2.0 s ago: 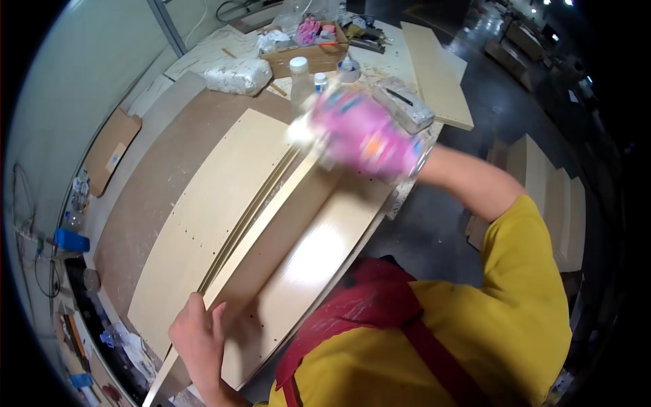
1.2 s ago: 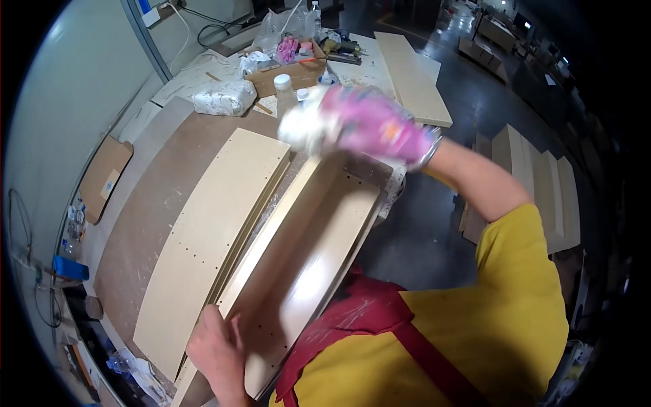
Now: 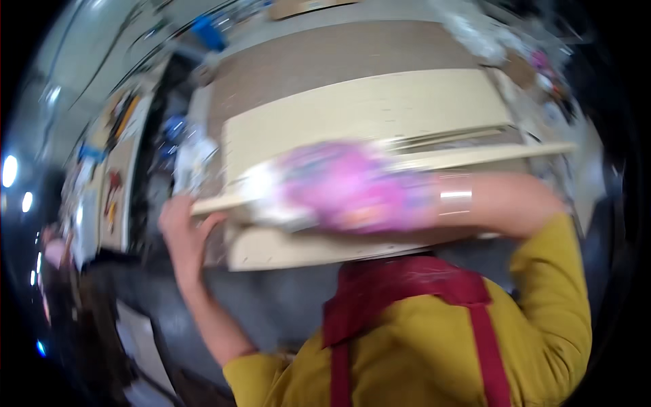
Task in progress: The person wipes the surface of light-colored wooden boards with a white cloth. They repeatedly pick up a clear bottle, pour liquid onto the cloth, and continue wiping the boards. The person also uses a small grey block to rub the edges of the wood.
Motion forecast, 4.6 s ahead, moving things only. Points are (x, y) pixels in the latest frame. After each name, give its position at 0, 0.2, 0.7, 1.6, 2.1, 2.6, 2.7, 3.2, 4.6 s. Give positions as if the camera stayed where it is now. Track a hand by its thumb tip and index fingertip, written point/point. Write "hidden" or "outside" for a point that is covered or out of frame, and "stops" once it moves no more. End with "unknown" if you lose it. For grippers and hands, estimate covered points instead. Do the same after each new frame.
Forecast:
white cloth: (267, 195) (249, 176) (560, 120) (540, 173) (533, 159) (535, 150) (565, 145) (518, 178) (525, 161)
light wooden board with drilled holes: (392, 178) (421, 167) (405, 153) (395, 223) (399, 210) (396, 191) (403, 197) stops
left hand: (214, 218)/(192, 206) (202, 210)/(188, 201) (197, 215)/(183, 200) (295, 251)/(288, 225) (202, 220)/(202, 231) (198, 205)/(194, 211) (199, 206)/(195, 212) (205, 206)/(197, 212) (435, 162)/(431, 140)
right hand: (353, 209)/(341, 183) (249, 217)/(236, 197) (566, 146)/(565, 130) (545, 182)/(537, 181) (540, 178)/(534, 172) (533, 156)/(530, 150) (541, 155)/(538, 150) (506, 192)/(508, 182) (506, 188)/(507, 177)

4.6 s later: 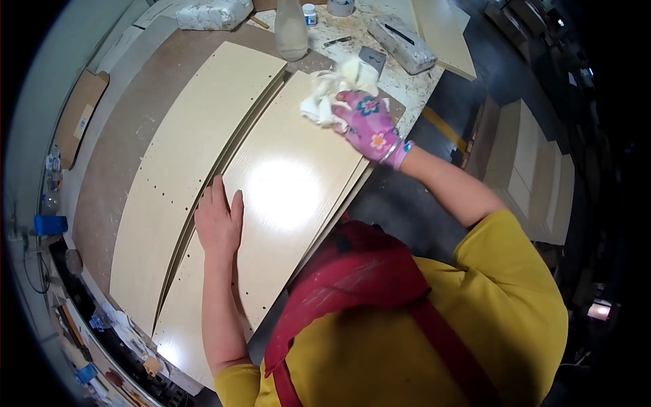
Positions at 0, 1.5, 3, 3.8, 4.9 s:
white cloth: (334, 90) (344, 91) (350, 103) (386, 68) (367, 61)
clear bottle with white cap: (291, 27) (291, 27) (291, 27) (291, 27) (325, 40)
left hand: (238, 194)/(218, 177) (241, 190)/(221, 174) (278, 114)/(266, 105) (279, 105)/(267, 91) (320, 60)/(339, 31)
right hand: (332, 140)/(325, 126) (344, 126)/(340, 110) (337, 136)/(331, 128) (409, 53)/(388, 51) (381, 55)/(370, 50)

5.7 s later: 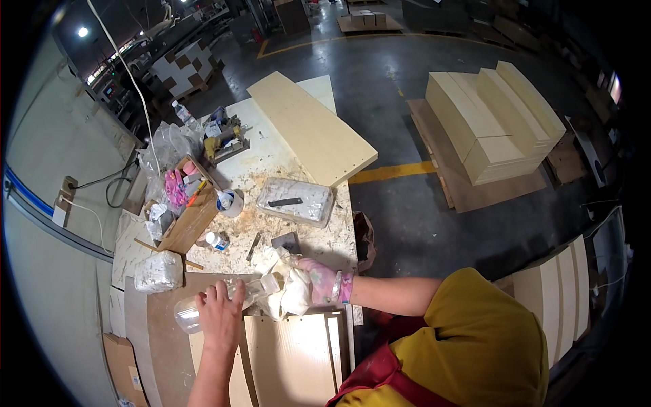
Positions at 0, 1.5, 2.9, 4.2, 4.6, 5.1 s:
white cloth: (282, 280) (313, 261) (298, 336) outside outside outside
clear bottle with white cap: (224, 300) (193, 280) (197, 298) stops
left hand: (229, 304)/(237, 284) (202, 274)/(177, 274) (281, 363)/(265, 355) outside outside outside
right hand: (287, 261)/(277, 269) (338, 233)/(314, 239) (314, 342)/(300, 333) outside outside outside

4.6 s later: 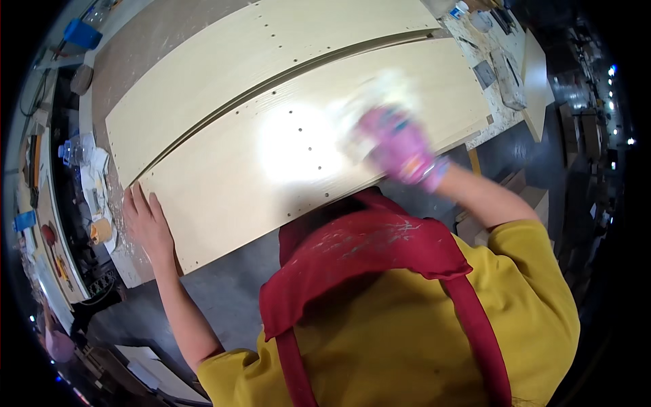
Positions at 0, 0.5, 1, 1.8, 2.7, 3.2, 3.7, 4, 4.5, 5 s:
white cloth: (370, 110) (305, 142) (258, 113) (190, 219) (185, 136) (140, 169) (155, 245) (155, 252) (439, 27) (466, 49)
left hand: (151, 195)/(135, 183) (147, 193)/(138, 177) (140, 190)/(139, 177) (140, 180)/(142, 175) (273, 235)/(266, 200) (274, 227)/(268, 199) (262, 224)/(261, 201) (248, 233)/(254, 208) (199, 219)/(177, 190) (133, 204)/(122, 210)
right hand: (373, 149)/(363, 130) (317, 187)/(302, 171) (277, 152)/(264, 134) (220, 244)/(199, 243) (197, 166)/(192, 148) (147, 196)/(144, 186) (180, 258)/(168, 258) (172, 259)/(160, 253) (458, 25)/(455, 19) (474, 38)/(470, 38)

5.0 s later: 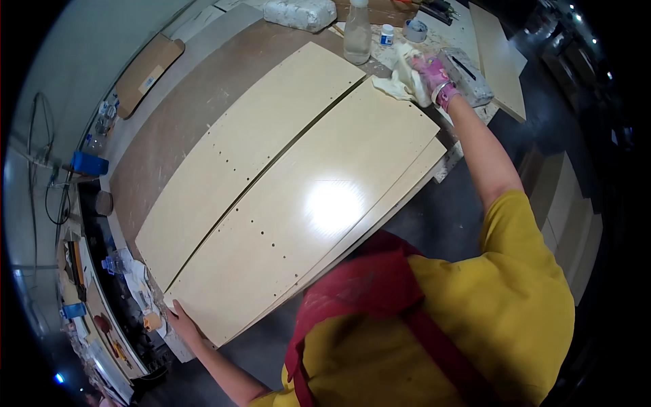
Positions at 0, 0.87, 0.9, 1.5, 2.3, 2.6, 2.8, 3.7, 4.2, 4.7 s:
white cloth: (405, 76) (456, 27) (462, 29) (151, 354) (152, 349) (158, 339) (157, 343) (252, 258) (161, 309) (241, 253)
light wooden board with drilled holes: (300, 209) (286, 236) (283, 240) (261, 267) (263, 274) (259, 276) (258, 273) (255, 259) (299, 212) (248, 270)
left hand: (174, 301)/(166, 305) (135, 344)/(142, 330) (136, 348)/(142, 332) (144, 349)/(146, 332) (141, 346)/(145, 323) (139, 344)/(140, 320) (139, 346)/(140, 323) (139, 347)/(146, 333) (132, 350)/(131, 336) (153, 334)/(153, 318)
right hand: (405, 62)/(405, 61) (470, 44)/(471, 31) (476, 45)/(477, 30) (173, 344)/(159, 346) (171, 341)/(160, 342) (174, 333)/(163, 336) (182, 339)/(169, 337) (296, 269)/(264, 273) (177, 341)/(172, 327) (277, 271)/(256, 267)

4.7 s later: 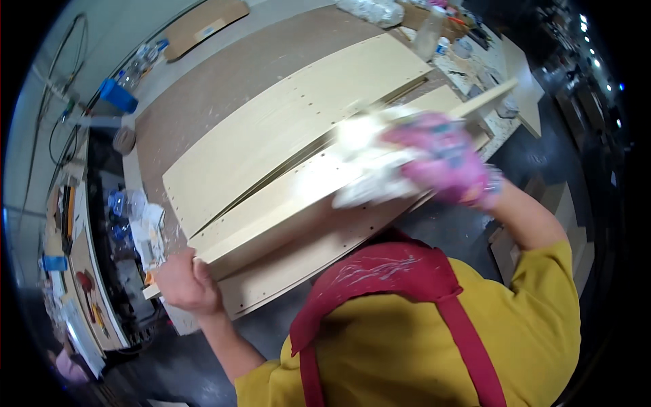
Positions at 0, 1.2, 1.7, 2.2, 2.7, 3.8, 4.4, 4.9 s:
white cloth: (368, 156) (397, 115) (442, 104) (512, 83) (526, 83) (476, 99) (478, 116) (479, 92)
light wooden board with drilled holes: (320, 209) (451, 130) (440, 132) (429, 151) (417, 134) (411, 126) (390, 146) (398, 151)
left hand: (195, 265)/(188, 252) (342, 211)/(314, 191) (351, 203)/(323, 203) (329, 222)/(313, 221) (352, 179)/(337, 149) (403, 134)/(398, 115) (397, 149)/(379, 119) (398, 152)/(391, 126)
right hand: (401, 178)/(387, 168) (409, 155)/(410, 125) (449, 127)/(446, 113) (522, 94)/(522, 88) (531, 86)/(530, 76) (480, 95)/(470, 93) (485, 117)/(475, 115) (483, 105)/(480, 91)

